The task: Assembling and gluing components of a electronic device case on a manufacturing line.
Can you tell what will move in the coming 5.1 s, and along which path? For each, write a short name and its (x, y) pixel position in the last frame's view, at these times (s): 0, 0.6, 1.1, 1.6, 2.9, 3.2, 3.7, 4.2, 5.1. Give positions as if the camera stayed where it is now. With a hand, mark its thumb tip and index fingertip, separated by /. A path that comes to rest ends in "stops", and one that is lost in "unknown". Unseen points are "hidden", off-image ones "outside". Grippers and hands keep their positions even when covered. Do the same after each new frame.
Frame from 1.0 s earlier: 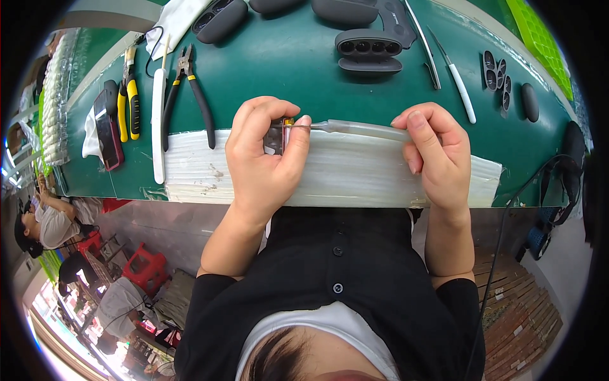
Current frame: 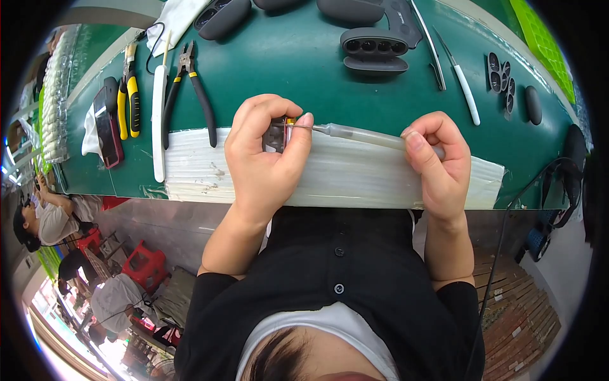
dark earbud case insert with battery and red circuit board: (279, 135) (279, 134) (281, 134) (280, 134) (293, 133) (291, 132) (256, 126) (251, 127) (253, 133)
translucent glue syringe with needle: (373, 137) (373, 138) (376, 133) (375, 134) (382, 114) (386, 114) (395, 114) (370, 149) (366, 149)
left hand: (302, 119)/(295, 114) (301, 120)/(293, 114) (302, 119)/(294, 114) (301, 120)/(293, 114) (325, 137)/(306, 87) (321, 132)/(300, 86) (287, 117)/(264, 82) (290, 136)/(257, 88) (287, 141)/(257, 96)
right hand: (409, 137)/(409, 140) (408, 133)/(407, 130) (412, 130)/(412, 117) (410, 132)/(410, 117) (409, 124)/(410, 116) (414, 124)/(413, 116) (428, 124)/(427, 116) (418, 139)/(408, 141) (409, 142)/(404, 143)

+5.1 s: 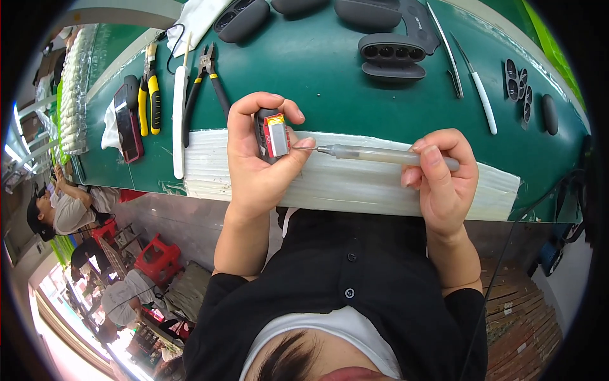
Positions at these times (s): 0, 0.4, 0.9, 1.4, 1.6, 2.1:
translucent glue syringe with needle: (383, 155) (382, 158) (371, 189) (366, 172) (371, 177) (366, 191)
right hand: (426, 150)/(421, 150) (423, 152)/(418, 150) (386, 205)/(405, 198) (389, 194)/(400, 179) (391, 193)/(401, 185) (391, 206)/(399, 200)

